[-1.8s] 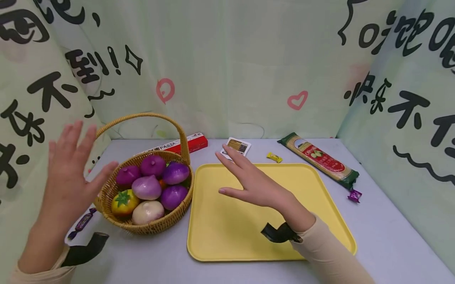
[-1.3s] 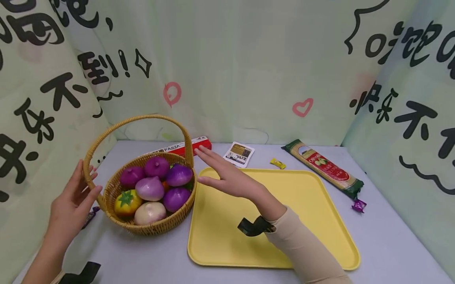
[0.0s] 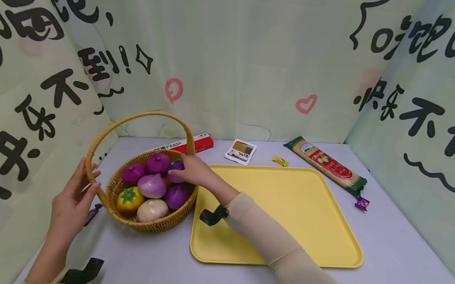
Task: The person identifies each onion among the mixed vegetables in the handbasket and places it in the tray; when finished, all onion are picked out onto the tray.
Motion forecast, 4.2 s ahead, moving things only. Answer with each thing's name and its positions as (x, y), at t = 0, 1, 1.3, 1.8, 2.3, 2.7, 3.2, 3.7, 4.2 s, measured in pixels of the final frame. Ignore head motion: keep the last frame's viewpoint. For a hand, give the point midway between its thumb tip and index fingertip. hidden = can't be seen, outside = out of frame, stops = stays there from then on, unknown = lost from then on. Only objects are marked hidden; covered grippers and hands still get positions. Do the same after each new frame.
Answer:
dark purple onion: (177, 171) (171, 170) (178, 166) (218, 152) (234, 147) (231, 152) (224, 165) (220, 173) (222, 177)
right hand: (178, 165) (177, 169) (182, 166) (218, 152) (235, 147) (233, 152) (226, 165) (223, 174) (225, 177)

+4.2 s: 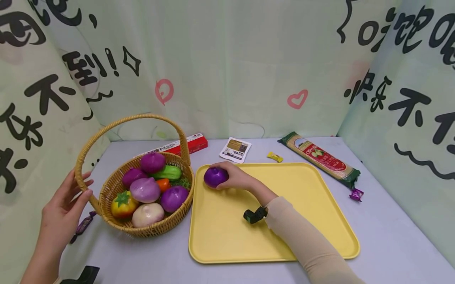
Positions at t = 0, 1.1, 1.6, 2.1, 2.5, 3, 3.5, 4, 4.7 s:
right hand: (220, 176) (222, 163) (213, 159) (194, 162) (179, 165) (166, 161) (160, 157) (155, 154) (157, 157)

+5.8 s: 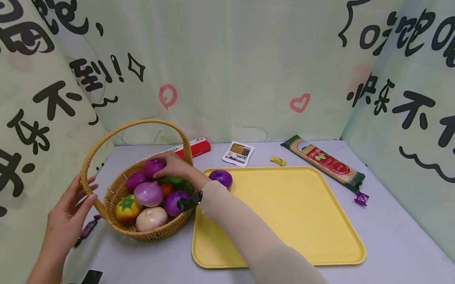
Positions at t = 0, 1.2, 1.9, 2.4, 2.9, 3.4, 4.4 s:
magenta onion: (154, 169) (159, 162) (161, 163) (167, 168) (169, 169) (179, 165) (216, 155)
right hand: (159, 168) (162, 162) (164, 165) (169, 169) (171, 170) (180, 165) (217, 155)

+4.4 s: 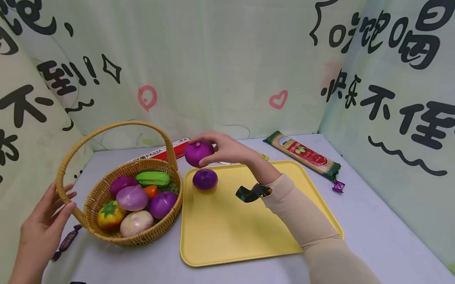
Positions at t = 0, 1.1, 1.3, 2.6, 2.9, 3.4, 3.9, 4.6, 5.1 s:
magenta onion: (199, 153) (231, 152) (235, 155) (239, 168) (240, 169) (239, 170) (240, 172) (236, 176) (236, 175)
right hand: (201, 154) (233, 153) (237, 156) (244, 168) (245, 168) (244, 170) (244, 171) (245, 171) (248, 168)

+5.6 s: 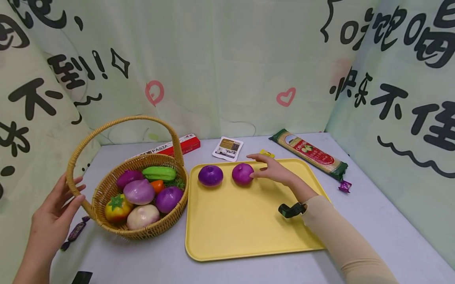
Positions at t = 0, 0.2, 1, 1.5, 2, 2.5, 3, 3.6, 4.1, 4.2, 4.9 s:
right hand: (254, 165) (254, 164) (247, 156) (232, 154) (211, 154) (186, 156) (180, 153) (176, 159) (155, 166) (152, 168) (136, 173)

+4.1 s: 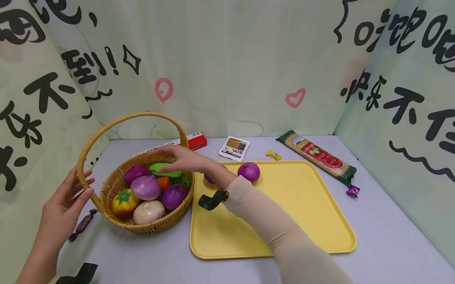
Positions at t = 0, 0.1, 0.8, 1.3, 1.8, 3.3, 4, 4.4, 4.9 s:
light purple onion: (146, 188) (146, 188) (146, 188) (146, 188) (140, 190) (161, 173) (183, 166) (198, 162) (216, 159)
right hand: (162, 163) (159, 164) (143, 169) (145, 180) (145, 185) (162, 173) (183, 165) (199, 160) (216, 156)

